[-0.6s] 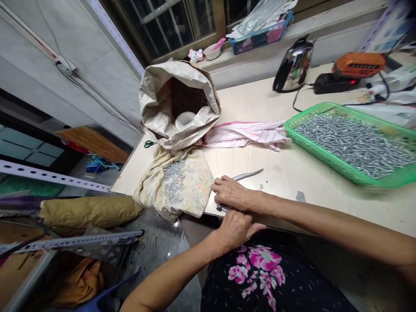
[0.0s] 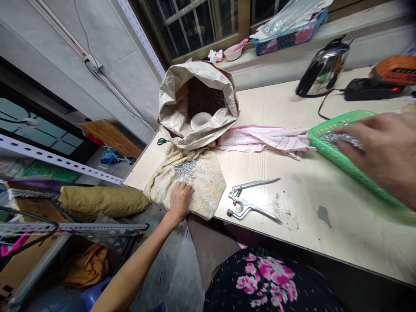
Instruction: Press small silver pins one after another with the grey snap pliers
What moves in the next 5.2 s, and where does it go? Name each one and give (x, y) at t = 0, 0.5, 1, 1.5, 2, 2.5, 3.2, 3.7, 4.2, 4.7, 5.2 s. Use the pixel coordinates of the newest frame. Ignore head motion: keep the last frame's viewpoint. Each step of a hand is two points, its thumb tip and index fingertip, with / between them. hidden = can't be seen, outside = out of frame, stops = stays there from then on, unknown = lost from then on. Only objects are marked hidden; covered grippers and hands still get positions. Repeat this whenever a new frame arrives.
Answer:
small silver pin: hidden hidden (228, 204) (234, 209) (233, 212) hidden hidden hidden hidden hidden hidden
left hand: (192, 189)/(193, 190) (193, 189)/(193, 193) (227, 203)/(225, 204) (237, 209)/(231, 213) (237, 210)/(229, 216) (254, 214)/(257, 194) (259, 204)/(259, 199) (278, 238)/(278, 217) (221, 210)/(225, 208) (193, 177)/(194, 180) (229, 205)/(226, 207)
right hand: (321, 145)/(316, 139) (252, 208)/(254, 210) (261, 207)/(256, 212) (261, 208)/(257, 213) (260, 213)/(255, 183) (263, 211)/(256, 187) (267, 203)/(269, 201) (270, 179)/(271, 181) (226, 206)/(226, 206) (348, 148)/(341, 137) (257, 206)/(258, 210)

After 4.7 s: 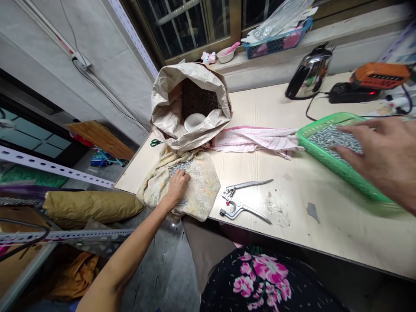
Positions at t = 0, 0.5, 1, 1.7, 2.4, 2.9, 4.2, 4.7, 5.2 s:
small silver pin: hidden (222, 205) (227, 210) (227, 213) hidden hidden hidden hidden hidden
left hand: (188, 178)/(189, 182) (224, 205)/(221, 208) (229, 210)/(222, 215) (231, 211)/(222, 216) (250, 205)/(250, 196) (254, 207)/(257, 197) (194, 175)/(193, 176) (190, 176)/(192, 175) (213, 196)/(216, 194)
right hand: (333, 148)/(327, 137) (251, 206)/(252, 210) (254, 204)/(253, 211) (253, 212)/(250, 184) (258, 206)/(259, 199) (259, 197)/(259, 188) unknown

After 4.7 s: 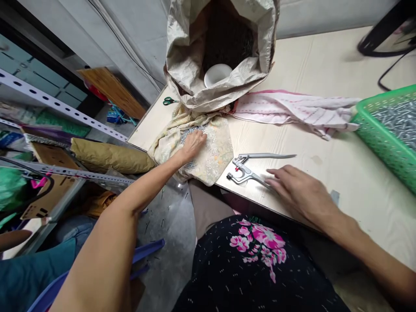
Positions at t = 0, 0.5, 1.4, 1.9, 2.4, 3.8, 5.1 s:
grey snap pliers: (250, 169) (249, 165) (253, 172) (249, 174) (245, 176) (252, 172) (255, 168)
small silver pin: hidden (227, 161) (237, 177) (234, 184) (230, 184) (233, 181) hidden
left hand: (201, 140)/(203, 140) (223, 162)/(227, 162) (235, 179)/(232, 183) (235, 187)/(232, 189) (231, 185)/(228, 190) (235, 180)/(230, 183) (267, 187)/(274, 174)
right hand: (270, 182)/(268, 174) (261, 176)/(261, 180) (264, 187)/(264, 188) unknown

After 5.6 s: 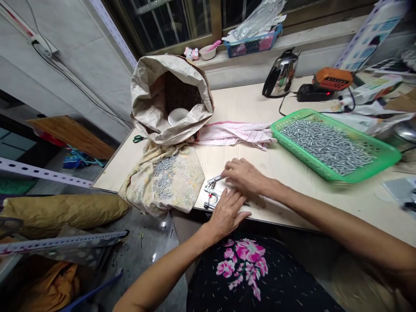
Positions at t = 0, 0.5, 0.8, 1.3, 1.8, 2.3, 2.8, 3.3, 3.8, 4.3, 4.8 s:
grey snap pliers: (220, 189) (218, 188) (220, 190) (220, 190) (219, 189) (219, 189) (219, 191) (219, 190) (226, 188) (229, 187) (222, 187)
small silver pin: hidden hidden hidden hidden (202, 192) (209, 200) (208, 202) (207, 201) hidden hidden hidden
left hand: (251, 214)/(249, 199) (177, 183)/(179, 184) (172, 182)/(172, 183) (171, 182)/(176, 183) (203, 194)/(202, 195) (212, 198)/(208, 201) (210, 200)/(205, 206) (210, 200)/(204, 207) (232, 200)/(235, 180) (235, 191)/(233, 188) (253, 219)/(251, 203)
right hand: (227, 180)/(223, 179) (206, 198)/(208, 200) (226, 161)/(225, 163) (248, 184)/(245, 178) (233, 194)/(235, 200) (233, 194)/(236, 201) (230, 199)/(231, 192) (232, 200)/(230, 177) (237, 203)/(234, 181) (239, 189)/(240, 189) (241, 171)/(242, 172)

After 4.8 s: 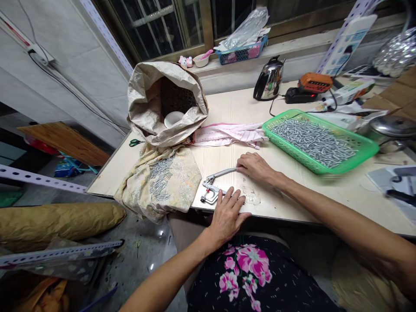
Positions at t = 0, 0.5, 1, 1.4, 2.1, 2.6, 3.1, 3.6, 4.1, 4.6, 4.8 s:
small silver pin: hidden hidden hidden hidden (199, 189) (204, 194) (204, 199) (203, 200) (204, 199) (203, 200) hidden
left hand: (249, 215)/(247, 199) (252, 219)/(245, 202) (169, 179)/(165, 182) (163, 178)/(164, 180) (198, 190)/(197, 189) (206, 194)/(203, 196) (205, 197)/(201, 203) (205, 198)/(201, 203) (206, 198)/(201, 202) (205, 197)/(201, 202) (219, 197)/(218, 186)
right hand: (236, 169)/(237, 170) (196, 191)/(198, 192) unknown

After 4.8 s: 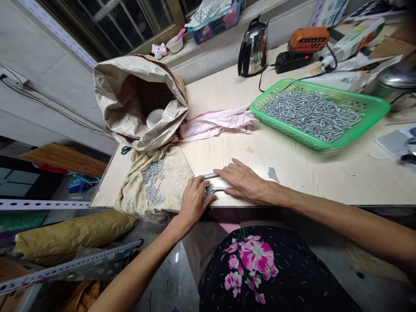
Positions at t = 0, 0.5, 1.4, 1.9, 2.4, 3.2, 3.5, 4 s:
grey snap pliers: (212, 185) (221, 180) (212, 183) (208, 186) stops
small silver pin: hidden hidden hidden hidden hidden (190, 185) (200, 195) (201, 198)
left hand: (213, 194)/(211, 183) (227, 186)/(224, 178) (249, 207)/(241, 186) (249, 213)/(241, 195) (164, 180)/(166, 182) (188, 186)/(189, 187) (200, 193)/(200, 196) (203, 196)/(200, 200)
right hand: (226, 190)/(215, 173) (232, 182)/(235, 180) (218, 170)/(218, 170) (190, 188)/(190, 191) (248, 156)/(245, 149) (224, 188)/(226, 194) (225, 187)/(224, 195) (222, 188)/(224, 190)

